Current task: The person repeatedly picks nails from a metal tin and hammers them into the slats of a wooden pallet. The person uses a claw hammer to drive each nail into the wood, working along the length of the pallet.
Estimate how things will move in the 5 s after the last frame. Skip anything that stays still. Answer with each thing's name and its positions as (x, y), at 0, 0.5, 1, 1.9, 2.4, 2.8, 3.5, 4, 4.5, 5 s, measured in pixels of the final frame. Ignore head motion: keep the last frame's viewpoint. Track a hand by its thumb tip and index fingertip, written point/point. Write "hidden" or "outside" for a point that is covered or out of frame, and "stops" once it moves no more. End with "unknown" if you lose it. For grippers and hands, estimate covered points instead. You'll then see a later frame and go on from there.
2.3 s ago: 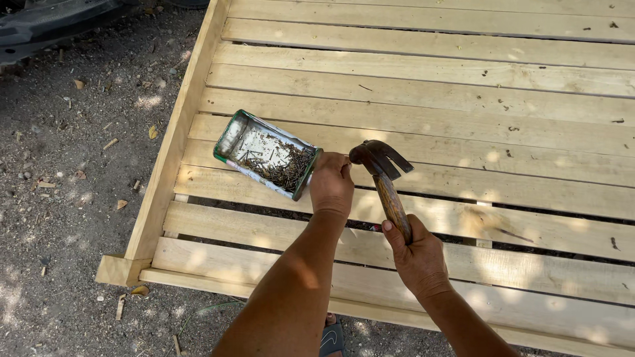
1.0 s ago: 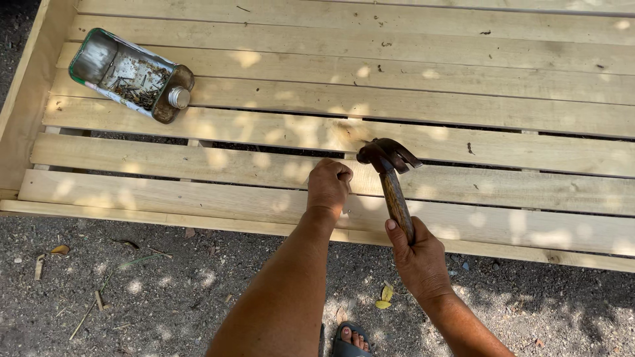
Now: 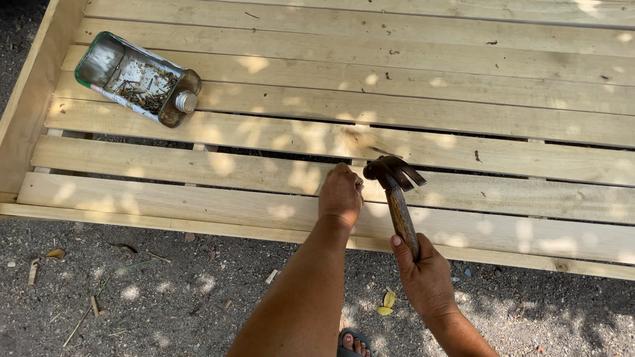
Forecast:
claw hammer with wooden handle: (395, 196) (392, 195) (392, 201) (395, 199) (397, 189) (399, 180) (395, 191) (393, 189) (398, 190) (388, 192)
right hand: (393, 240)/(400, 257) (392, 240)/(403, 258) (391, 244)/(401, 262) (396, 240)/(405, 255) (398, 230)/(404, 245) (397, 222)/(402, 239) (394, 232)/(401, 248) (393, 231)/(400, 246) (396, 231)/(406, 249) (392, 236)/(404, 255)

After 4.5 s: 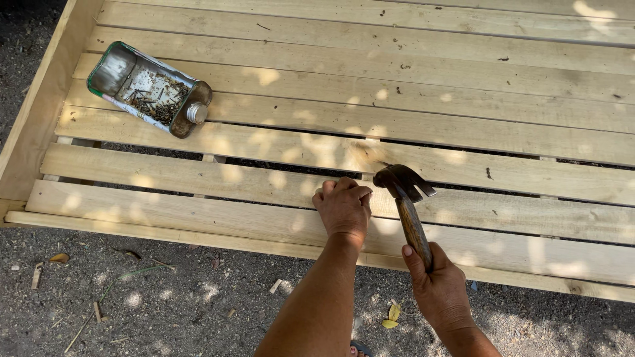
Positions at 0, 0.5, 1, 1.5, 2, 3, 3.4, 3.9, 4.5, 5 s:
claw hammer with wooden handle: (405, 203) (395, 205) (408, 212) (397, 214) (400, 212) (399, 213) (362, 182) (284, 143) (259, 127) (293, 137)
cut-open green metal tin of nails: (149, 89) (149, 89) (149, 89) (149, 89) (149, 89) (149, 89) (149, 89) (158, 94) (183, 108) (242, 132)
left hand: (370, 196)/(370, 198) (369, 198)/(369, 199) (350, 204)/(356, 197) (355, 199)/(359, 196) (352, 206)/(357, 197) (351, 208)/(357, 197) (336, 190)/(337, 180) (239, 138)/(236, 127) (235, 132)/(237, 119) (297, 146)/(300, 141)
right hand: (403, 246)/(412, 263) (399, 250)/(410, 269) (398, 253)/(405, 266) (398, 251)/(405, 267) (398, 254)/(406, 270) (399, 249)/(406, 265) (360, 225)/(369, 237) (279, 182)/(292, 195) (251, 162)/(266, 182) (283, 174)/(296, 194)

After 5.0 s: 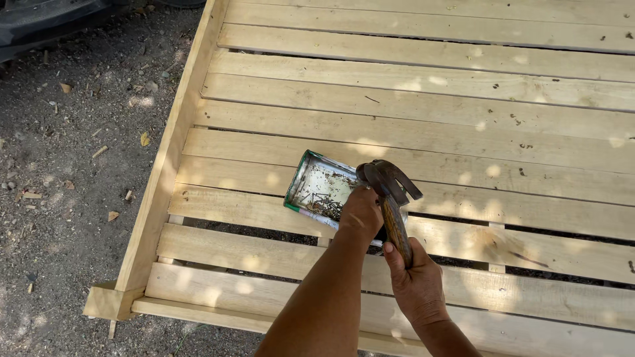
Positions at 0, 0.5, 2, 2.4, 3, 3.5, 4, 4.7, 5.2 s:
claw hammer with wooden handle: (390, 203) (509, 222) (633, 264) outside outside outside outside outside outside
cut-open green metal tin of nails: (335, 196) (448, 213) (578, 231) (578, 236) (618, 244) stops
left hand: (379, 202)/(380, 196) (474, 211)/(472, 205) (548, 223)/(548, 215) (557, 241)/(563, 234) (564, 223)/(571, 218) (561, 223)/(552, 220) (562, 206)/(562, 205) (584, 295)/(586, 292) (593, 304)/(590, 302)
right hand: (385, 245)/(393, 262) (506, 265)/(502, 279) (622, 309)/(609, 327) outside/(624, 339) outside outside outside outside outside

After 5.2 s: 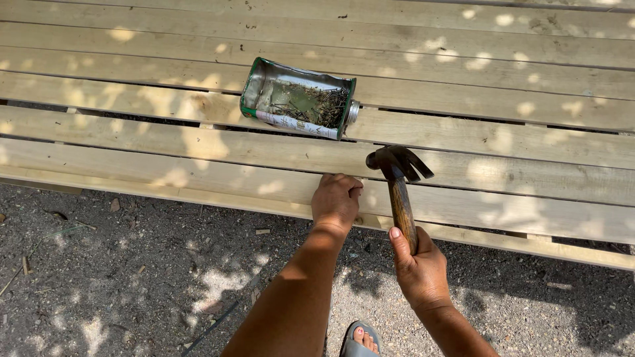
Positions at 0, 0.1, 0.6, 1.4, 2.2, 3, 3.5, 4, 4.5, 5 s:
claw hammer with wooden handle: (398, 186) (398, 186) (395, 188) (390, 208) (398, 208) (393, 218) (395, 212) (402, 213) (399, 219) (391, 211)
left hand: (359, 188)/(359, 188) (359, 190)/(359, 191) (360, 196)/(359, 196) (363, 195)/(358, 197) (361, 197)/(358, 198) (363, 197)/(357, 199) (337, 203)/(347, 188) (339, 193)/(348, 186) (339, 192)/(349, 185) (342, 188)/(351, 184)
right hand: (391, 229)/(397, 243) (391, 229)/(397, 244) (390, 231)/(396, 248) (387, 250)/(392, 257) (394, 252)/(395, 261) (390, 254)/(400, 268) (395, 253)/(404, 266) (395, 252)/(400, 263) (392, 251)/(400, 256) (392, 252)/(402, 266)

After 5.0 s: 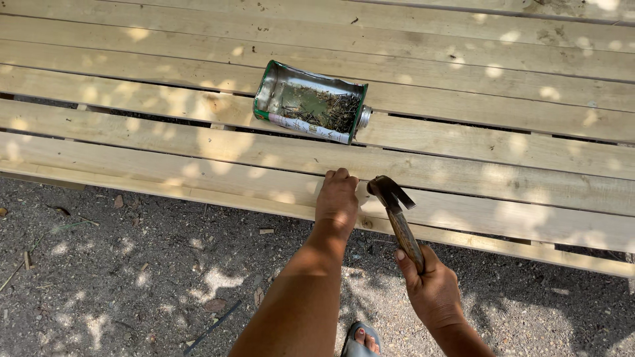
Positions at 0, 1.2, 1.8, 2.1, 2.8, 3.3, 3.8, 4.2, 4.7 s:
claw hammer with wooden handle: (396, 215) (408, 218) (400, 202) (395, 204) (391, 214) (389, 212) (400, 168) (395, 153) (394, 151)
cut-open green metal tin of nails: (312, 102) (312, 102) (312, 102) (312, 102) (312, 102) (312, 102) (314, 99) (317, 83) (315, 81)
left hand: (347, 191)/(356, 187) (344, 190)/(356, 184) (346, 192)/(355, 186) (346, 192)/(356, 184) (345, 192)/(356, 185) (347, 190)/(358, 183) (345, 168)/(349, 140) (340, 131)/(346, 111) (345, 112)/(349, 103)
right hand: (397, 255)/(406, 270) (400, 249)/(406, 255) (398, 245)/(402, 256) (397, 244)/(403, 255) (394, 251)/(401, 263) (394, 250)/(400, 264) (389, 211)/(391, 222) (384, 193)/(386, 212) (381, 188)/(384, 206)

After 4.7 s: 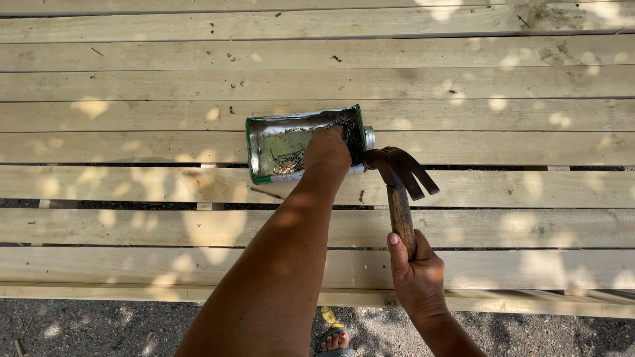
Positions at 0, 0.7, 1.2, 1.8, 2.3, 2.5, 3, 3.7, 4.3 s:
claw hammer with wooden handle: (398, 191) (407, 195) (411, 202) (428, 210) (424, 219) (422, 219) (421, 217) (424, 221) (421, 223)
left hand: (337, 147)/(339, 135) (323, 137)/(329, 124) (324, 133)/(325, 131) (368, 204)/(366, 204) (374, 201)/(372, 201) (370, 205)/(370, 200) (375, 209)/(375, 209) stops
right hand: (390, 235)/(395, 251) (400, 239)/(403, 255) (405, 248)/(408, 266) (422, 256)/(424, 271) (420, 267)/(425, 281) stops

